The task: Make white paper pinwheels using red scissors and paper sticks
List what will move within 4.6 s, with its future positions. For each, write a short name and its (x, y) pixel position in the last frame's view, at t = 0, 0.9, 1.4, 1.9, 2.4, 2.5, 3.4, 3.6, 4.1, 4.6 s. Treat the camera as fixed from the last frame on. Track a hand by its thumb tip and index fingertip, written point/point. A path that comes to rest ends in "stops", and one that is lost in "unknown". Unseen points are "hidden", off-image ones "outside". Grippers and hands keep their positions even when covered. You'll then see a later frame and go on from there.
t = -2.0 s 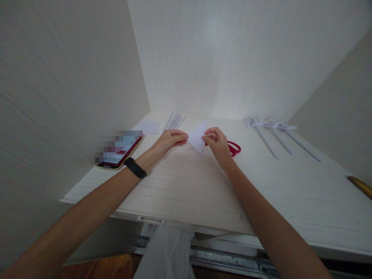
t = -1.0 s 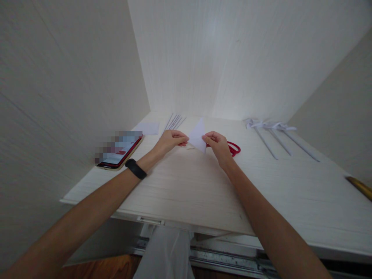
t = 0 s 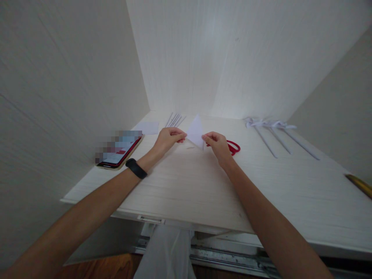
white paper square: (196, 133) (194, 131) (194, 131) (193, 130) (193, 129) (193, 129) (192, 128) stops

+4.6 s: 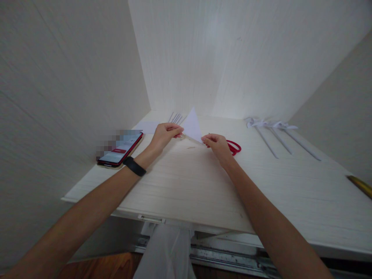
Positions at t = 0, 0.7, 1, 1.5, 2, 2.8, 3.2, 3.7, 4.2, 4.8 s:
white paper square: (192, 126) (191, 126) (191, 126) (190, 125) (190, 124) (189, 123) (190, 123) (200, 141) stops
left hand: (185, 130)/(183, 131) (185, 128)/(182, 130) (185, 128)/(182, 130) (184, 127)/(181, 130) (184, 127)/(181, 129) (183, 126)/(181, 128) (184, 128)/(181, 130) (191, 139)/(190, 142) (191, 141)/(190, 143) (192, 142)/(190, 145)

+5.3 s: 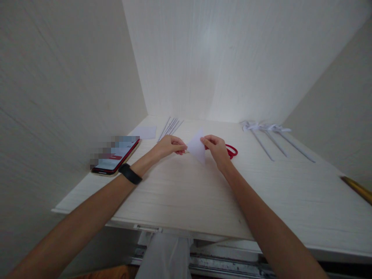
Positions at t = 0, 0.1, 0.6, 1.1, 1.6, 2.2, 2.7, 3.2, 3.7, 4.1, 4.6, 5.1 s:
white paper square: (197, 147) (197, 147) (195, 144) (195, 144) (197, 145) (197, 150) (198, 150) (198, 151) (199, 153) stops
left hand: (187, 148)/(186, 150) (187, 148)/(186, 150) (186, 146)/(184, 147) (186, 145)/(184, 147) (187, 147)/(185, 149) (188, 151)/(185, 154) (188, 151)/(185, 154) (187, 153)/(187, 153) (188, 154)/(187, 155) (189, 153)/(188, 155) (189, 156)/(187, 157) (189, 157)/(188, 158)

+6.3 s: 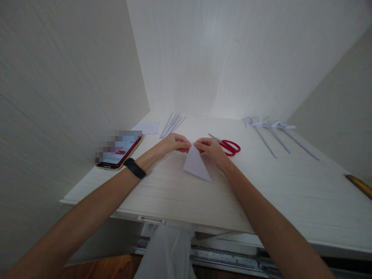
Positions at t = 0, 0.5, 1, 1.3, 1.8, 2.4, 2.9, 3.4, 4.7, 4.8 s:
white paper square: (195, 164) (194, 166) (194, 168) (194, 168) (194, 162) (194, 164) (195, 162) (195, 160) (189, 149) (189, 150)
left hand: (192, 146)/(191, 147) (191, 148)/(191, 148) (191, 149)/(191, 150) (192, 150)/(191, 151) (191, 145)/(190, 146) (192, 146)/(190, 146) (192, 143)/(190, 144) (193, 143)/(191, 144) (190, 136)/(182, 138) (189, 136)/(182, 139)

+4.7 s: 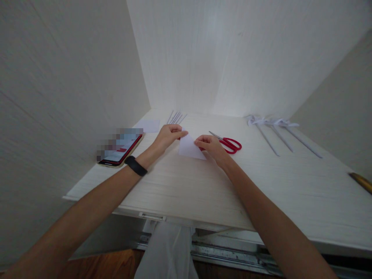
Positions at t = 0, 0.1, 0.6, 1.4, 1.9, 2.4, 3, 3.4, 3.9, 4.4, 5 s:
white paper square: (189, 146) (189, 148) (189, 148) (186, 142) (184, 137) (183, 136) (179, 133) (177, 131) (173, 127) (182, 134) (190, 131)
left hand: (190, 133)/(183, 136) (190, 134)/(183, 137) (194, 142)/(191, 142) (194, 140)/(190, 142) (192, 136)/(188, 136) (191, 134)/(186, 135) (186, 130)/(183, 130) (184, 128)/(181, 130) (180, 124)/(177, 126) (189, 129)/(188, 130) (186, 127)/(193, 117)
right hand: (194, 143)/(196, 146) (195, 143)/(197, 146) (195, 143)/(197, 145) (195, 142)/(197, 145) (195, 141)/(197, 144) (194, 140)/(197, 144) (196, 140)/(198, 143) (196, 140)/(199, 143) (199, 139)/(201, 141) (193, 142)/(196, 145) (202, 136)/(202, 141)

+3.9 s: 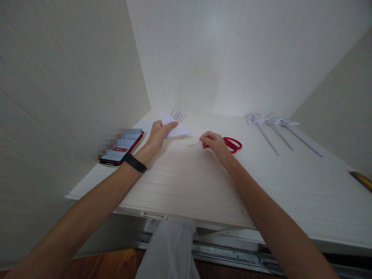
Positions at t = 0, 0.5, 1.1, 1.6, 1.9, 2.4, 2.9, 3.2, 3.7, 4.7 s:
white paper square: (173, 127) (183, 134) (190, 130) (189, 132) (188, 134) (187, 135) (185, 134) (189, 138) (196, 136) (196, 144)
left hand: (180, 124)/(177, 125) (189, 128)/(188, 129) (186, 126)/(193, 116) (187, 131)/(193, 119) (187, 132)/(192, 120) (186, 133)/(189, 123) (190, 131)/(186, 129) (192, 139)/(190, 133) (190, 142)/(195, 132) (194, 139)/(195, 138)
right hand: (199, 139)/(202, 140) (194, 141)/(196, 144) (202, 135)/(203, 140) (201, 137)/(202, 141) (201, 138)/(201, 142) (199, 138)/(201, 145) (196, 133)/(193, 143) (196, 137)/(197, 138) (205, 134)/(204, 129) (205, 137)/(201, 137)

